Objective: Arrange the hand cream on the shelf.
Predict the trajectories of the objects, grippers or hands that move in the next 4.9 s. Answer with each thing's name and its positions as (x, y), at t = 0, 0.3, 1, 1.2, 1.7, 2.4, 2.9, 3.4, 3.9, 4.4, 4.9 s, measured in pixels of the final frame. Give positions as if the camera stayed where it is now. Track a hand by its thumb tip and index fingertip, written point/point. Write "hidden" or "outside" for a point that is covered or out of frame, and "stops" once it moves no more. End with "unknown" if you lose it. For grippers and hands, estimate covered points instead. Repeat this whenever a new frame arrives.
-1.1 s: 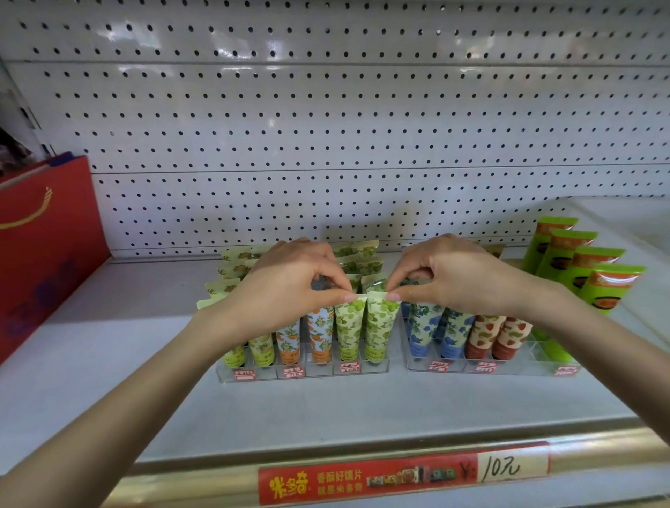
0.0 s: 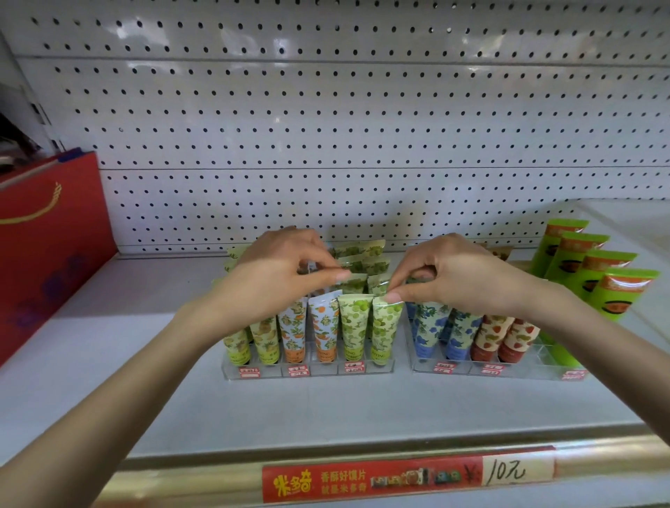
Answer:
left hand: (353, 273)/(347, 280) (299, 247)/(297, 256) (307, 297)/(302, 293) (328, 301)/(321, 291) (325, 299)/(320, 297) (328, 297)/(325, 292) (326, 289)/(321, 291) (281, 249)/(283, 250) (251, 236)/(251, 237) (242, 258)/(242, 256) (241, 259)/(236, 259)
right hand: (380, 295)/(387, 293) (374, 261)/(378, 268) (309, 301)/(309, 284) (324, 305)/(326, 279) (342, 299)/(352, 297) (342, 298)/(347, 294) (340, 300)/(347, 294) (340, 254)/(340, 256) (313, 243)/(315, 247) (269, 234)/(271, 234) (257, 240)/(268, 240)

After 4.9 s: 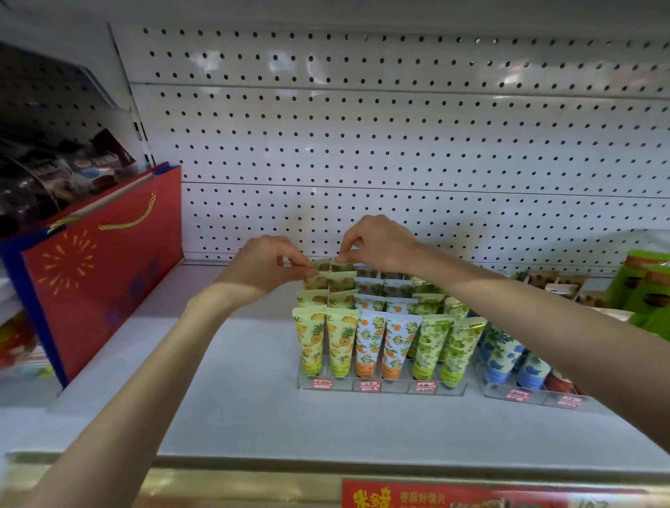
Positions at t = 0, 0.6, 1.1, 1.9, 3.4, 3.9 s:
left hand: (320, 273)/(317, 272) (320, 264)/(317, 262) (319, 261)/(318, 259) (349, 290)/(345, 284) (329, 309)/(324, 303) (322, 311)/(320, 308)
right hand: (333, 255)/(340, 255) (334, 256)/(340, 258) (333, 257)/(342, 259) (356, 293)/(362, 291) (340, 308)/(343, 307) (333, 313)/(339, 316)

